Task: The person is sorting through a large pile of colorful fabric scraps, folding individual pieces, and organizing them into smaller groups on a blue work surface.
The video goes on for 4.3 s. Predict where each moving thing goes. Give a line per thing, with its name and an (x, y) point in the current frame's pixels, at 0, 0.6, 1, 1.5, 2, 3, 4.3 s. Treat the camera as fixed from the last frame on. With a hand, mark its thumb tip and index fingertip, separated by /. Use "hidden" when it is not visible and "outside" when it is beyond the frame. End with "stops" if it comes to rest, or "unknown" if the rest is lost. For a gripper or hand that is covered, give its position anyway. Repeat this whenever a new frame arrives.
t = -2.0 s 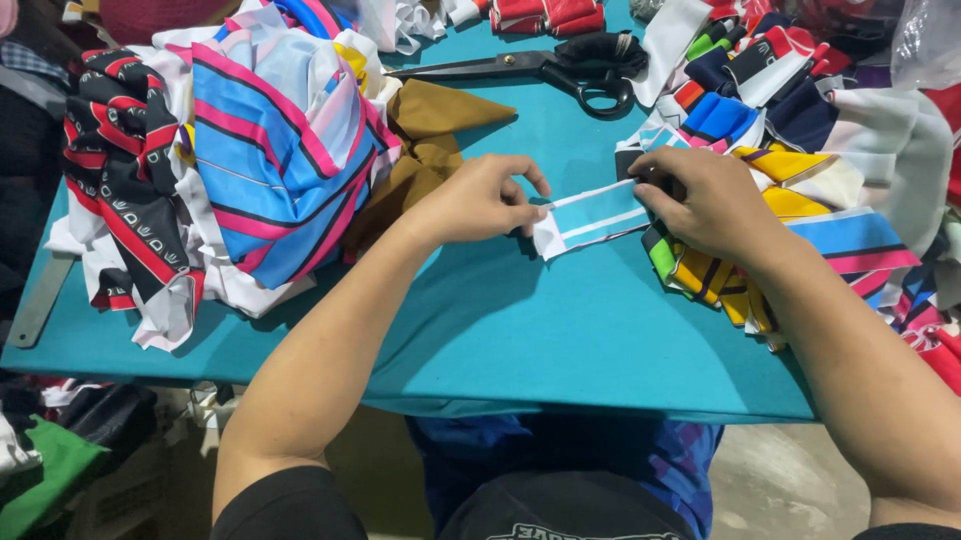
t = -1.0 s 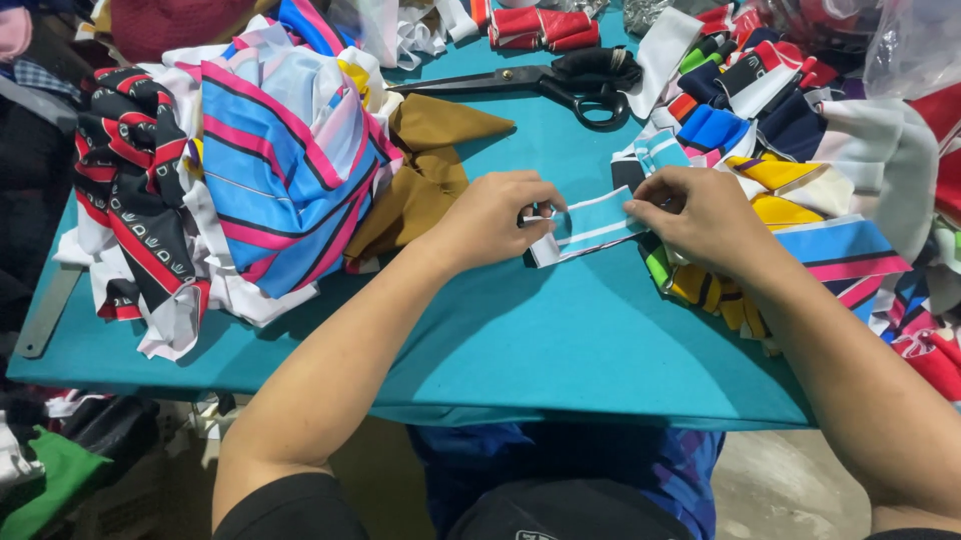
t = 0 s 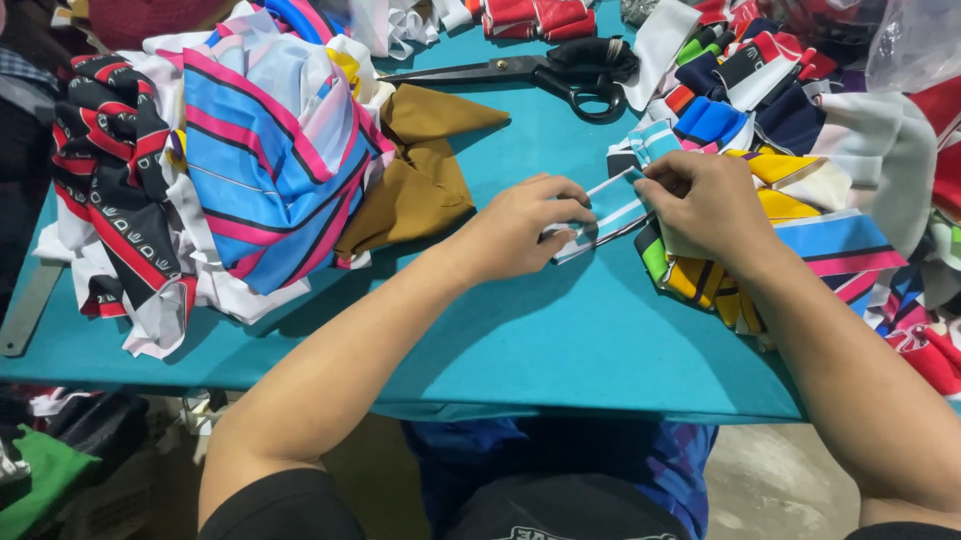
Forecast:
teal fabric strip with white stripes: (608, 210) (626, 195) (611, 206) (620, 208) (592, 225) (608, 212) (602, 197)
left hand: (569, 232)/(584, 223) (611, 214)/(598, 178) (580, 233)/(565, 200) (594, 213)/(614, 204) (586, 191)/(594, 191) (610, 193)/(608, 194) (587, 184)/(591, 170)
right hand: (640, 184)/(641, 176) (638, 180)/(639, 174) (642, 179)/(639, 174) (644, 179)/(641, 174) (608, 195)/(616, 196) (617, 187)/(615, 185) (624, 197)/(612, 155)

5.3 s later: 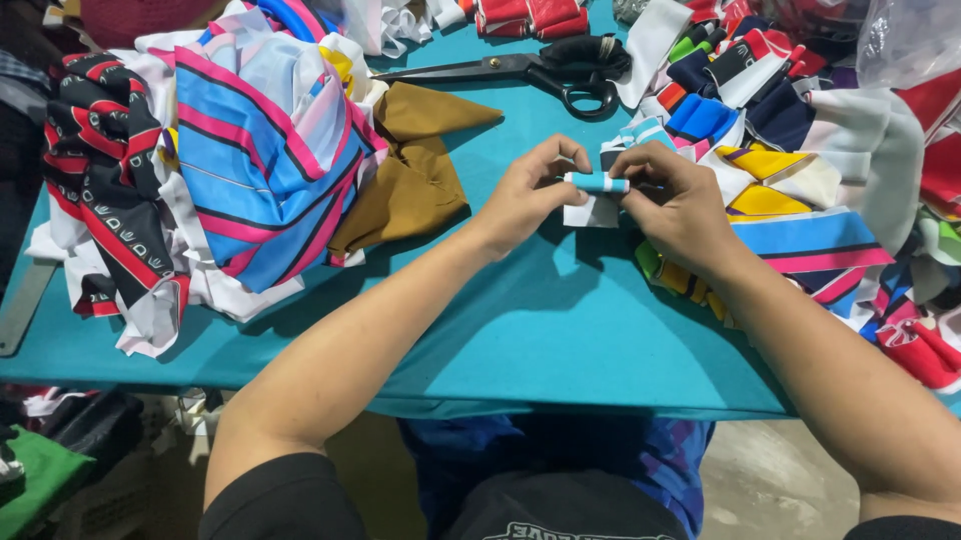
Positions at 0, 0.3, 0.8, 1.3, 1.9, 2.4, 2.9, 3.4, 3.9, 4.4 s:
teal fabric strip with white stripes: (596, 191) (590, 188) (597, 184) (592, 191) (606, 175) (613, 185) (608, 186) (606, 178) stops
left hand: (586, 189)/(589, 166) (585, 189)/(587, 167) (586, 196)/(594, 185) (592, 195)/(590, 173) (590, 168)/(598, 151) (598, 191)/(620, 170) (596, 188)/(612, 176) (589, 176)/(592, 153) (612, 201)/(597, 129) (589, 166)/(604, 177)
right hand: (618, 187)/(610, 167) (607, 206)/(606, 162) (600, 200)/(593, 180) (613, 208)/(596, 175) (595, 191)/(593, 174) (595, 206)/(591, 192) (596, 205)/(584, 192) (601, 183)/(591, 169) (607, 179)/(599, 167) (602, 177)/(600, 166)

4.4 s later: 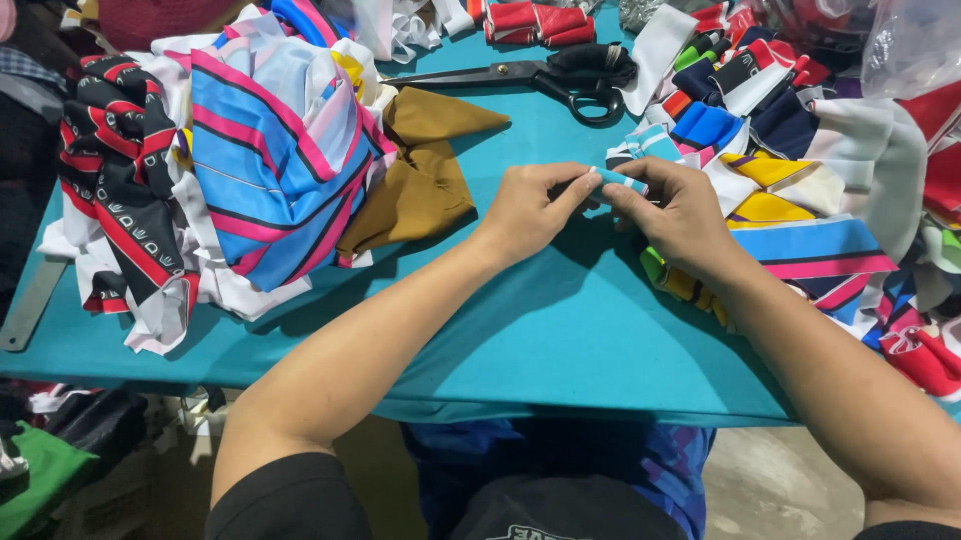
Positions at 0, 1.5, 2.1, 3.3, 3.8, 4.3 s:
teal fabric strip with white stripes: (619, 181) (609, 192) (636, 237) hidden hidden hidden
left hand: (595, 171)/(609, 182) (599, 186)/(569, 212) (635, 239)/(611, 235) (682, 200)/(675, 199) (692, 188)/(676, 192) (660, 96)/(675, 110)
right hand: (607, 182)/(605, 171) (652, 228)/(678, 224) (653, 267)/(654, 209) outside (730, 195)/(726, 163) (627, 214)/(628, 149)

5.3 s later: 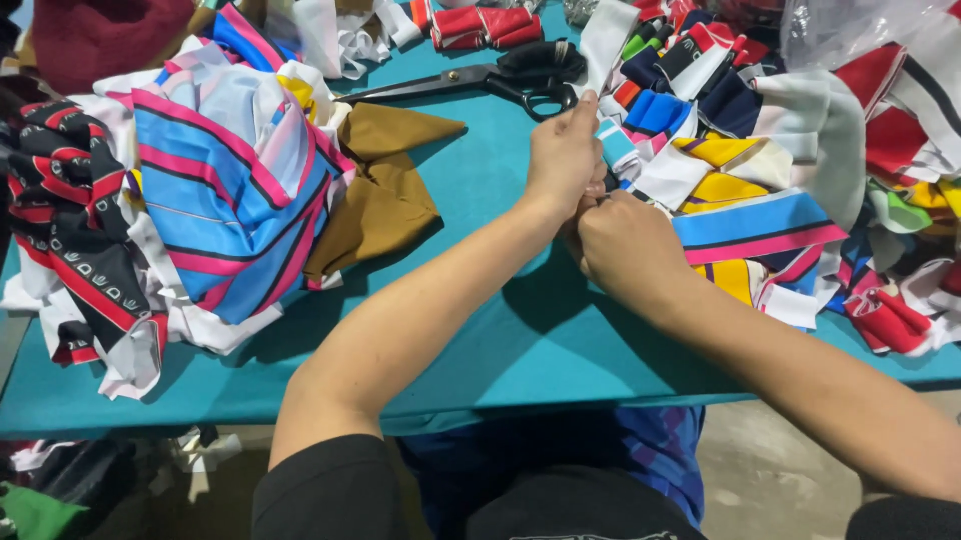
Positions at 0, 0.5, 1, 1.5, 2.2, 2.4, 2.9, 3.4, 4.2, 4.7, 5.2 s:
teal fabric strip with white stripes: (616, 144) (616, 144) (616, 144) (616, 144) (616, 144) (616, 144) (616, 144) (600, 159) (567, 202) (574, 193) (568, 164)
left hand: (591, 89)/(574, 141) (577, 96)/(576, 130) (614, 161)/(614, 147) (633, 175)/(632, 148) (631, 165)/(641, 138) (640, 171)/(641, 138) (689, 254)/(694, 208) (601, 213)/(602, 217) (558, 175)/(568, 180) (537, 172)/(516, 165) (505, 141)/(519, 131)
right hand: (574, 233)/(593, 238) (595, 228)/(606, 224) (647, 139)/(631, 120) (414, 324)/(380, 305) (331, 370)/(333, 366) (363, 365)/(400, 341) (366, 368)/(354, 357) (634, 198)/(625, 161) (575, 207)/(555, 160) (584, 163)/(571, 154) (594, 149)/(588, 144)

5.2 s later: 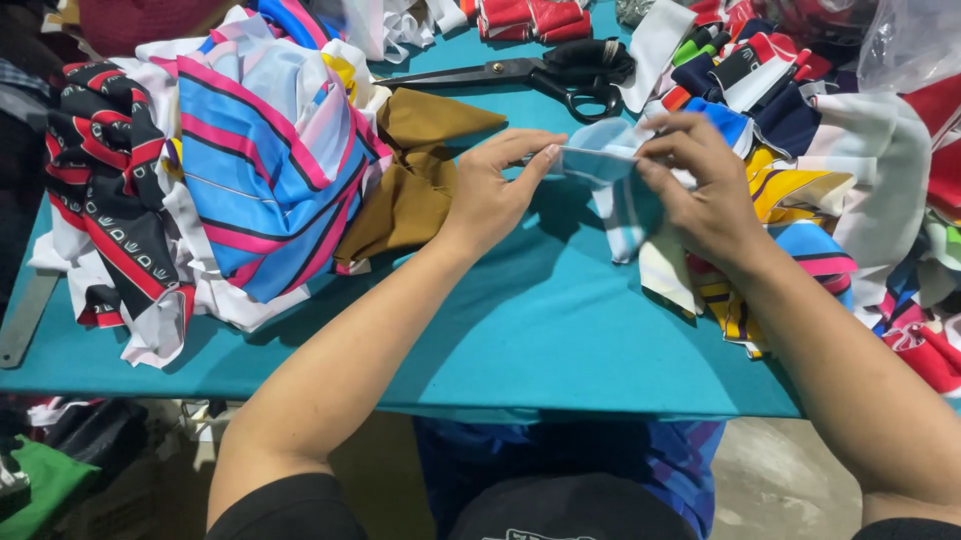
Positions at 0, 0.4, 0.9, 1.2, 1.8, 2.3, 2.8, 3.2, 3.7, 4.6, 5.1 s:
teal fabric strip with white stripes: (613, 172) (612, 197) (596, 193) (585, 181) (588, 176) (612, 201) (604, 205) (593, 218) (581, 179) (583, 231) (600, 228)
left hand: (553, 144)/(567, 136) (558, 145)/(564, 136) (562, 151)/(566, 160) (544, 151)/(556, 118) (528, 151)/(550, 134) (564, 176)/(597, 168) (567, 182)/(591, 170) (576, 193)/(596, 195) (534, 147)/(550, 197) (562, 268)/(618, 170) (562, 206)/(576, 204)
right hand: (642, 160)/(637, 154) (620, 175)/(611, 170) (601, 213)/(596, 199) (620, 195)/(607, 202) (625, 204)/(606, 198) (639, 223)/(604, 208) (633, 214)/(605, 179) (598, 226)/(586, 163) (610, 224)/(597, 210) (609, 213)/(610, 201) (688, 221)/(725, 129)

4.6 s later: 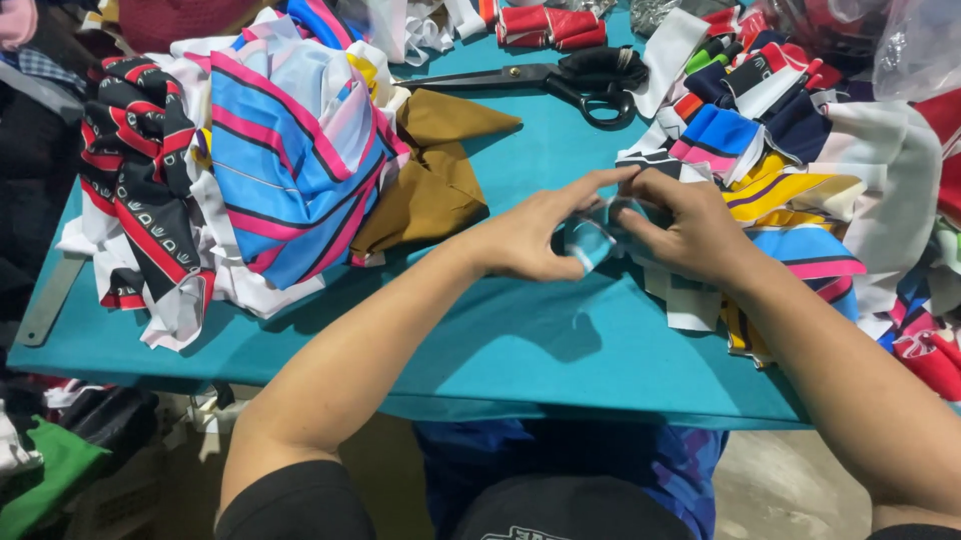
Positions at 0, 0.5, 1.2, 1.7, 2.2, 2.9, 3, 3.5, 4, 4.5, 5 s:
teal fabric strip with white stripes: (593, 233) (607, 231) (606, 246) (611, 246) (611, 247) (618, 245) (615, 245) (603, 259) stops
blue fabric band with pink and black edge: (811, 252) (811, 252) (811, 252) (811, 252) (811, 252) (827, 234) (793, 184) (798, 202) stops
yellow fabric strip with purple stripes: (773, 193) (773, 193) (773, 193) (773, 193) (773, 193) (750, 199) (729, 220) (767, 161) stops
small pink, blue and white scrap: hidden hidden (799, 390) (799, 390) (810, 369) (805, 166) (763, 174) hidden hidden hidden hidden
left hand: (573, 264)/(630, 171) (574, 205)/(588, 204) (579, 218)/(583, 225) (578, 220)/(584, 225) (575, 220)/(584, 229) (580, 218)/(590, 226) (579, 220)/(589, 226) (577, 220)/(598, 215) (582, 224)/(585, 223) (578, 221)/(593, 220) (582, 227)/(586, 226)
right hand: (620, 214)/(621, 202) (698, 219)/(737, 129) (651, 273)/(660, 265) (719, 302)/(690, 259) (782, 337)/(809, 305) (810, 178)/(828, 134) (776, 222)/(795, 176) (630, 207)/(648, 224) (661, 201)/(637, 160) (667, 219)/(650, 172) (646, 262)/(647, 222)

